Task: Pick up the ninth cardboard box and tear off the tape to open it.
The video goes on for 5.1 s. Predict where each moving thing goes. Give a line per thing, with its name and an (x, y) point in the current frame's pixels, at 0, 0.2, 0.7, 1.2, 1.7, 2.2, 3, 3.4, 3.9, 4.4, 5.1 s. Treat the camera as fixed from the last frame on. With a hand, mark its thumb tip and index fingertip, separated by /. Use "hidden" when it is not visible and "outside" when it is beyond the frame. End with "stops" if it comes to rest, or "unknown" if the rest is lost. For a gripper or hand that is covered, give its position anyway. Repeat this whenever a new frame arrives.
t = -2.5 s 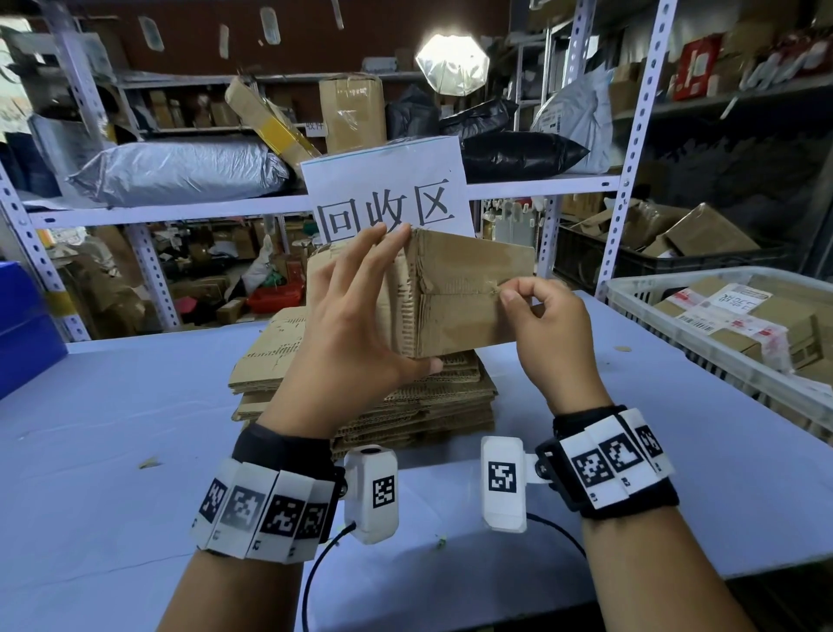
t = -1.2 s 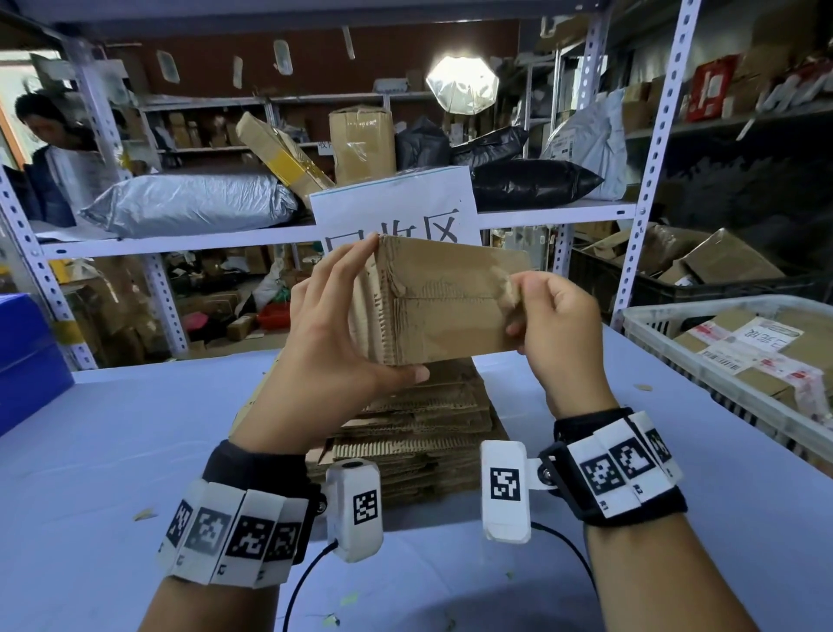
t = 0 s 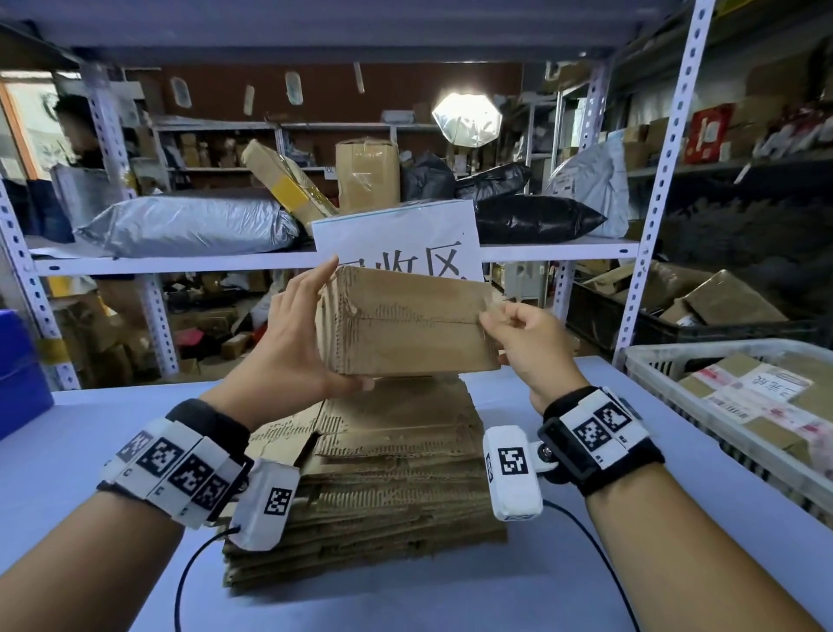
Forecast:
small brown cardboard box: (409, 322) (408, 323) (397, 328) (398, 334) (396, 337) (394, 315) (386, 312) (394, 315) (420, 320) (432, 322) (412, 298)
strip of clear packing tape: (493, 305) (499, 308) (502, 315) (498, 325) (496, 322) (491, 315) (519, 326) (529, 350) (551, 372) (574, 446) hidden
left hand: (374, 388)/(335, 257) (369, 389)/(330, 261) (343, 385)/(317, 258) (344, 397)/(325, 268) (343, 399)/(327, 275) (343, 375)/(330, 254) (336, 374)/(327, 267) (342, 375)/(336, 267) (366, 381)/(372, 269) (380, 385)/(385, 268) (367, 366)/(350, 254)
right hand: (483, 308)/(479, 319) (505, 305)/(495, 306) (511, 304)/(510, 306) (510, 311)/(485, 326) (477, 322)/(474, 338) (492, 305)/(473, 314) (510, 327)/(504, 326) (529, 331)/(510, 345) (560, 372)/(568, 374) (568, 429)/(580, 426) (509, 281)/(481, 290)

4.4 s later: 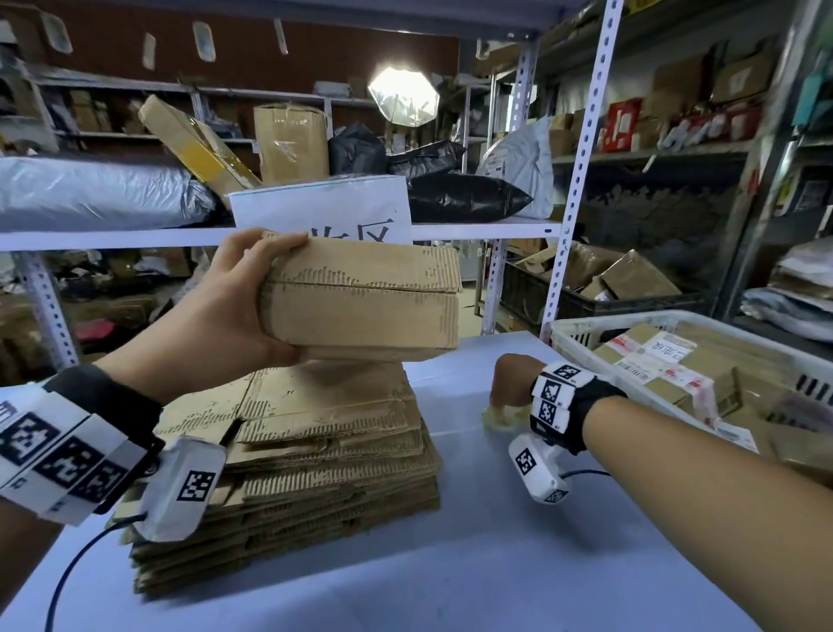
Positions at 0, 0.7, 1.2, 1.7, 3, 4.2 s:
small brown cardboard box: (359, 297) (339, 274) (325, 278) (318, 294) (335, 282) (310, 291)
left hand: (307, 365)/(306, 241) (293, 346)/(267, 226) (254, 288)/(225, 212) (234, 243)/(234, 222) (269, 319)/(268, 229) (213, 255)/(233, 228)
right hand: (498, 398)/(508, 395) (438, 256)/(411, 266) (415, 297)/(393, 262) (359, 333)/(396, 255) (379, 297)/(413, 264) (367, 325)/(385, 291)

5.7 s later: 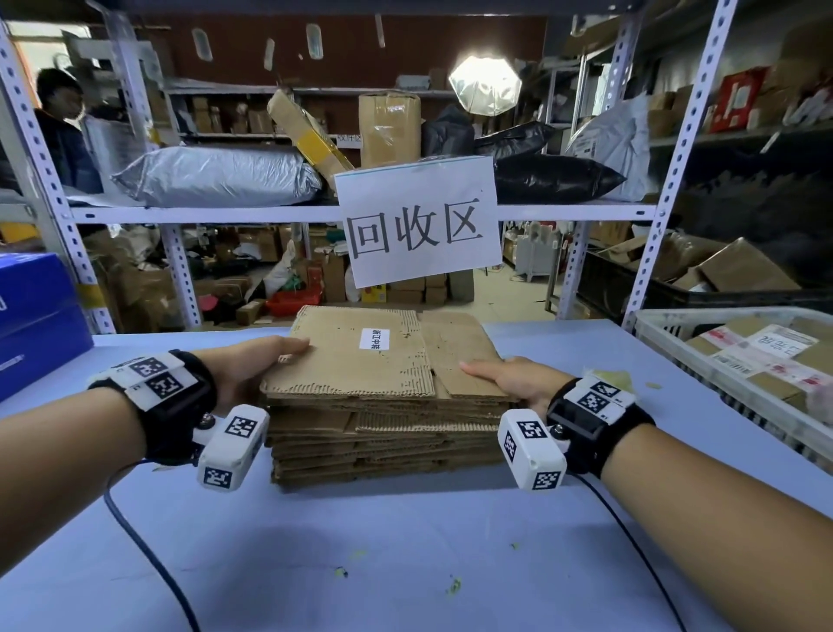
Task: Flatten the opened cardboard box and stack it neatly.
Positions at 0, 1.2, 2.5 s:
small brown cardboard box: (384, 352) (413, 340) (418, 315)
stack of flattened cardboard boxes: (385, 427) (413, 326) (419, 357)
left hand: (310, 343)/(312, 378) (345, 371)/(353, 326) (356, 313)/(360, 338)
right hand: (456, 367)/(468, 382) (480, 364)/(482, 317) (487, 316)/(477, 334)

